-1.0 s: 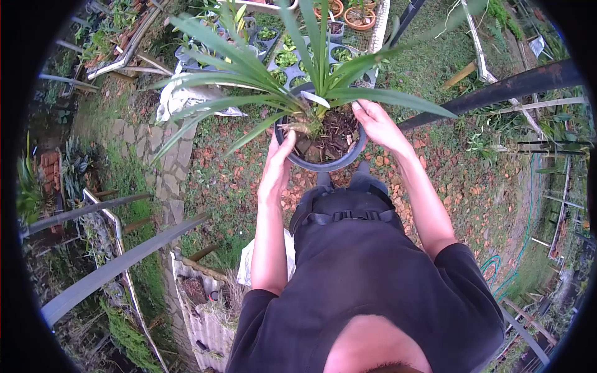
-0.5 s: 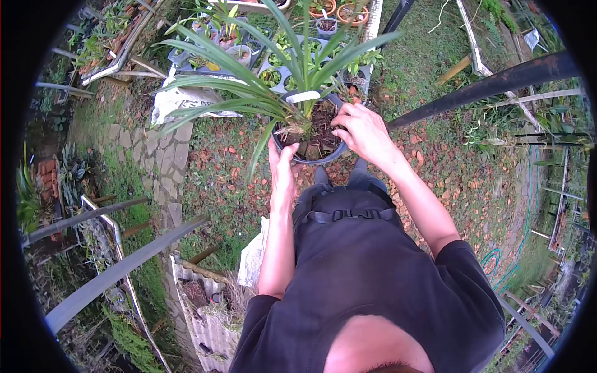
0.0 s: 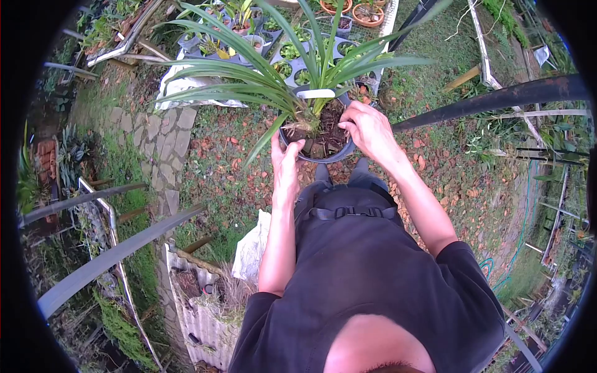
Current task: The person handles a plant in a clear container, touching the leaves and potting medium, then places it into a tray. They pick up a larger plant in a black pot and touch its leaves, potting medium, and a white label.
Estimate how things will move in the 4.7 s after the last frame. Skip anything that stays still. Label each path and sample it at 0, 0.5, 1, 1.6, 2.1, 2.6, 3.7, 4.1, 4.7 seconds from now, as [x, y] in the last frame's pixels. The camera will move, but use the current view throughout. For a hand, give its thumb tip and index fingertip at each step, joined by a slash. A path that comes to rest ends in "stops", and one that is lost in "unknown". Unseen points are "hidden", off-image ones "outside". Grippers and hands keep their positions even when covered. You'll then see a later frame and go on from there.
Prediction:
black pot with long-leaved plant: [316, 124] [319, 124] [319, 126] [325, 134] [322, 134] [324, 131] [330, 131] [331, 132] [324, 130]
left hand: [300, 141]/[281, 124] [299, 142]/[283, 125] [301, 144]/[283, 127] [306, 147]/[295, 131] [300, 148]/[286, 128] [301, 144]/[290, 124] [306, 143]/[292, 125] [307, 144]/[292, 125] [301, 144]/[284, 126]
right hand: [343, 125]/[346, 120] [351, 114]/[356, 110] [359, 139]/[355, 122] [337, 166]/[339, 163] [339, 159]/[339, 154] [356, 155]/[352, 148] [356, 138]/[354, 132] [359, 133]/[358, 124] [403, 112]/[408, 111]

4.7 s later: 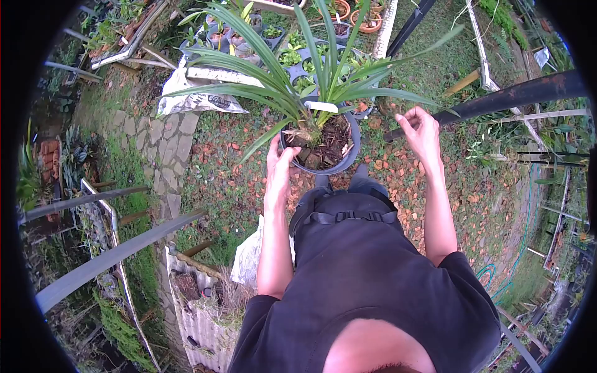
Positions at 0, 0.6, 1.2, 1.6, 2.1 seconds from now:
black pot with long-leaved plant: [320, 135] [329, 130] [332, 131] [339, 148] [338, 149]
left hand: [296, 149]/[281, 132] [312, 148]/[289, 132] [328, 156]/[298, 141] [345, 176]/[302, 158] [333, 183]/[309, 164]
right hand: [397, 116]/[403, 115] [357, 121]/[348, 116] [360, 113]/[352, 109] [359, 122]/[347, 120] [363, 124]/[355, 120]

